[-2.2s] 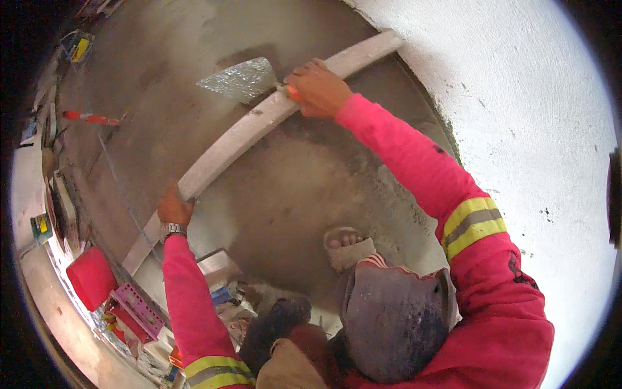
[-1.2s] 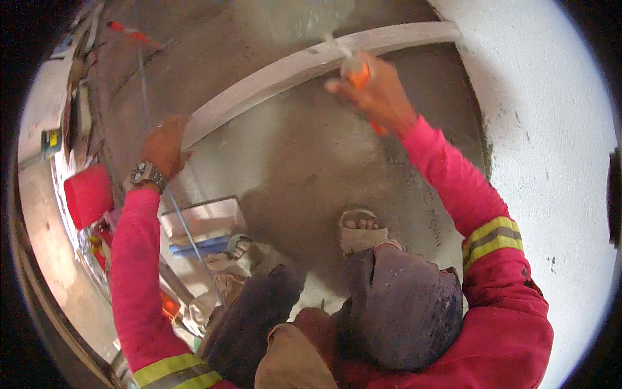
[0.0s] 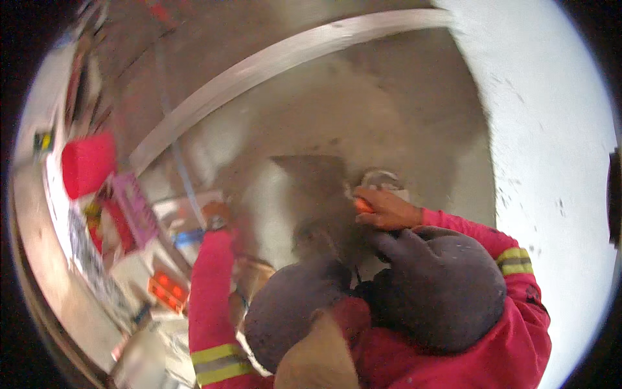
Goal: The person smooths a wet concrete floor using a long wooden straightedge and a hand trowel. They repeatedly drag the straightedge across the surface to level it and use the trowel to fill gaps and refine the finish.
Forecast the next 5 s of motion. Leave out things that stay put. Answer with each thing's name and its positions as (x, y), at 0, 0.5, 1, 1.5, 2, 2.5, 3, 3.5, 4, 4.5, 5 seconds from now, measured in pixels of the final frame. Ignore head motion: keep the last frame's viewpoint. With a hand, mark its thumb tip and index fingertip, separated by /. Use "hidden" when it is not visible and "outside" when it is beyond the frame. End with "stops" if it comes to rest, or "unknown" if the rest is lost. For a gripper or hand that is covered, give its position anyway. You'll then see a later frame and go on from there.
long wooden straightedge: (260, 66) (260, 66) (304, 44) (310, 40) (305, 40) (288, 51) stops
pointed trowel with orange handle: (332, 187) (383, 175) (426, 202) (464, 180) (451, 176) (431, 151) (407, 113) (389, 109) (380, 101) (391, 118) (376, 109)
rectangular float with blue handle: (187, 222) (217, 238) stops
left hand: (243, 207)/(230, 207) (267, 111)/(255, 106) (227, 101)/(221, 72) (231, 110)/(220, 75) (232, 114)/(220, 75) (228, 117)/(218, 76) (233, 121)/(224, 77) stops
right hand: (358, 221)/(354, 197) (392, 223)/(397, 202) (425, 235)/(425, 227) (462, 201)/(462, 199) (448, 196)/(447, 196) (435, 172)/(432, 171) (413, 124)/(413, 134) (391, 116)/(393, 125) (381, 113)/(384, 120) (395, 129)/(397, 137) (378, 118)/(380, 125)

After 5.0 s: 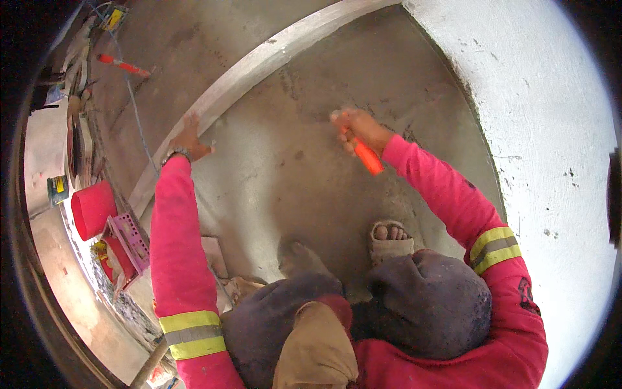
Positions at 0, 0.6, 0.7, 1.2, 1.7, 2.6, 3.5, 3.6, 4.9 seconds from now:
long wooden straightedge: (243, 75) (243, 76) (243, 74) (241, 76) (246, 79) (250, 81) (267, 89) (267, 89) (296, 128)
pointed trowel with orange handle: (330, 111) (336, 117) (335, 112) (318, 148) (313, 35) (287, 21) (299, 33) (300, 33) (341, 79)
left hand: (210, 154)/(193, 113) (212, 154)/(192, 111) (212, 153)/(193, 111) (210, 151)/(193, 110) (188, 146)/(172, 122) (186, 158)/(173, 133) (194, 173)/(179, 148) (194, 174)/(179, 149) (212, 189)/(200, 169)
right hand: (334, 120)/(339, 126) (341, 126)/(349, 130) (339, 127)/(347, 131) (334, 173)/(333, 157) (335, 67)/(326, 50) (319, 30)/(313, 22) (336, 50)/(320, 38) (336, 51)/(320, 38) (379, 103)/(363, 86)

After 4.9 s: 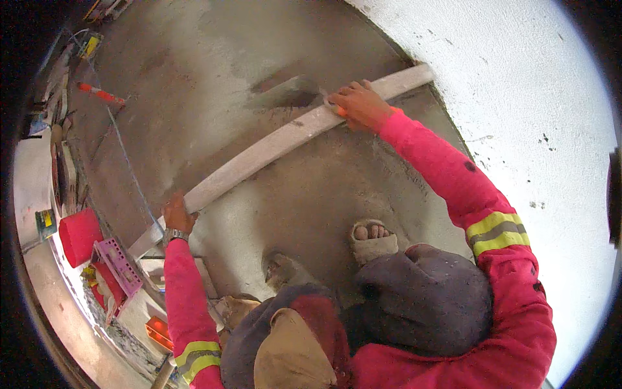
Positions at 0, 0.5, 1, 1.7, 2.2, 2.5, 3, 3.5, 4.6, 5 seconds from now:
long wooden straightedge: (272, 148) (270, 148) (231, 102) (214, 101) (234, 101) (241, 106) (247, 124) (258, 133) (283, 149) (299, 162)
pointed trowel with orange handle: (311, 95) (316, 93) (264, 49) (249, 41) (263, 49) (267, 52) (277, 70) (289, 82) (306, 110) (325, 128)
left hand: (196, 215)/(183, 196) (186, 217)/(171, 196) (162, 184)/(149, 164) (157, 181)/(142, 158) (168, 186)/(151, 164) (173, 193)/(156, 171) (183, 205)/(168, 182) (189, 211)/(170, 187) (195, 224)/(179, 198) (200, 232)/(184, 207)
right hand: (350, 114)/(333, 100) (357, 111)/(334, 91) (296, 60)/(280, 47) (282, 46)/(279, 43) (294, 59)/(287, 52) (298, 67)/(292, 58) (316, 87)/(302, 70) (319, 97)/(315, 86) (340, 129)/(332, 110) (362, 154)/(351, 130)

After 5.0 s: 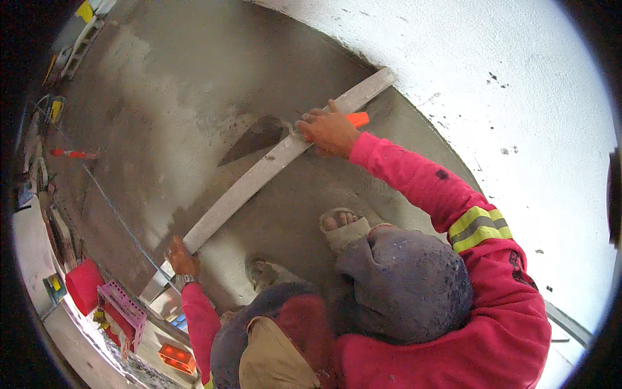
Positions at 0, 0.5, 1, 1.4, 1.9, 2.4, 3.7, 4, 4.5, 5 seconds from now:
long wooden straightedge: (264, 170) (282, 196) (240, 165) (211, 149) (213, 146) (204, 171) (225, 149) (220, 153) (207, 139) (204, 122)
pointed trowel with orange handle: (277, 131) (305, 153) (251, 125) (225, 105) (228, 93) (241, 76) (332, 16) (385, 66) (408, 241) (444, 194)
left hand: (194, 257)/(174, 237) (210, 267)/(190, 247) (176, 258)/(156, 243) (160, 239)/(142, 223) (165, 232)/(145, 221) (189, 231)/(164, 224) (192, 229)/(163, 223) (190, 226)/(161, 222) (185, 214)/(156, 203) (181, 191)/(153, 181)
right hand: (318, 147)/(301, 127) (342, 163)/(331, 148) (295, 136)/(279, 120) (265, 112)/(250, 99) (265, 103)/(251, 91) (285, 80)/(268, 70) (373, 33)/(368, 18) (427, 114)/(433, 92) (433, 267)/(435, 249) (458, 223)/(460, 209)

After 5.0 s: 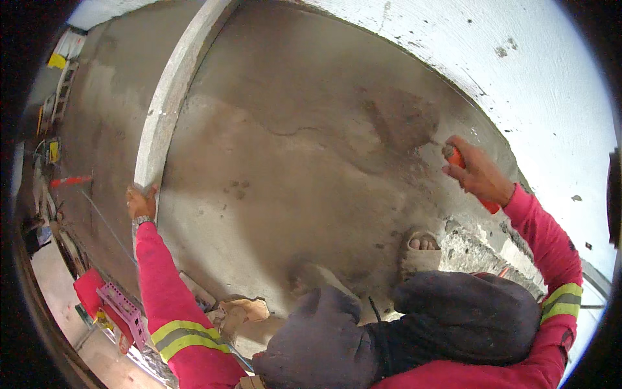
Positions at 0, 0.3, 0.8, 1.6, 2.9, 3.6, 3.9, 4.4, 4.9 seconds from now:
long wooden straightedge: (160, 115) (144, 111) (160, 112) (142, 142) (150, 129) (143, 139) (139, 138) (137, 138) (145, 116)
pointed trowel with orange handle: (423, 131) (422, 84) (405, 105) (232, 27) (387, 138) (387, 144) (404, 127) (378, 131) (391, 133)
left hand: (153, 185)/(128, 183) (140, 188)/(119, 186) (148, 187)/(126, 184) (142, 189)/(120, 187) (163, 122)/(143, 105) (151, 128)/(135, 114) (144, 129)/(127, 118) (144, 122)/(127, 110) (157, 99)/(135, 98)
right hand: (448, 168)/(448, 149) (440, 111)/(442, 103) (421, 124)/(422, 120) (262, 47)/(264, 39) (425, 190)/(421, 162) (431, 199)/(425, 169) (440, 189)/(436, 160) (420, 185)/(414, 158) (430, 194)/(424, 165)

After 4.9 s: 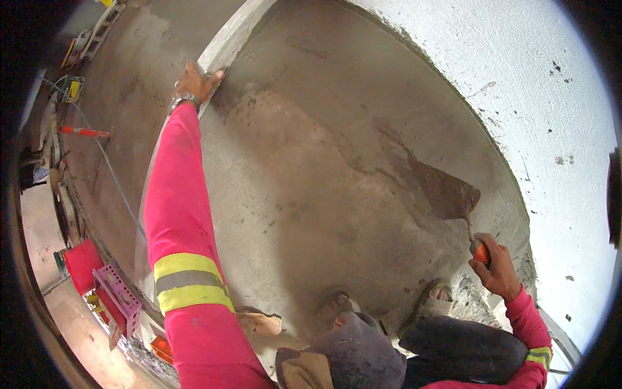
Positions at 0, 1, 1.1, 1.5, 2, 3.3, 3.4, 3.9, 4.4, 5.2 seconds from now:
long wooden straightedge: (194, 89) (205, 88) (205, 89) (212, 89) (223, 105) (260, 137) (265, 140) (287, 158) (301, 173) (301, 169)
pointed trowel with orange handle: (459, 202) (459, 202) (459, 201) (462, 202) (461, 206) (470, 217) (473, 220) (472, 230) (477, 232) (517, 167)
left hand: (216, 75)/(188, 64) (239, 64)/(209, 58) (241, 66)/(210, 59) (248, 71)/(219, 62) (266, 83)/(235, 66) (309, 115)/(281, 97) (315, 118)/(286, 100) (338, 138)/(311, 116) (353, 159)/(325, 134) (349, 134)/(314, 107)
right hand: (474, 262)/(478, 237) (478, 259)/(481, 235) (477, 259)/(480, 236) (478, 261)/(481, 237) (480, 266)/(483, 240) (485, 277)/(489, 251) (486, 279)/(491, 252) (485, 286)/(490, 260) (485, 283)/(490, 260) (500, 213)/(511, 196)

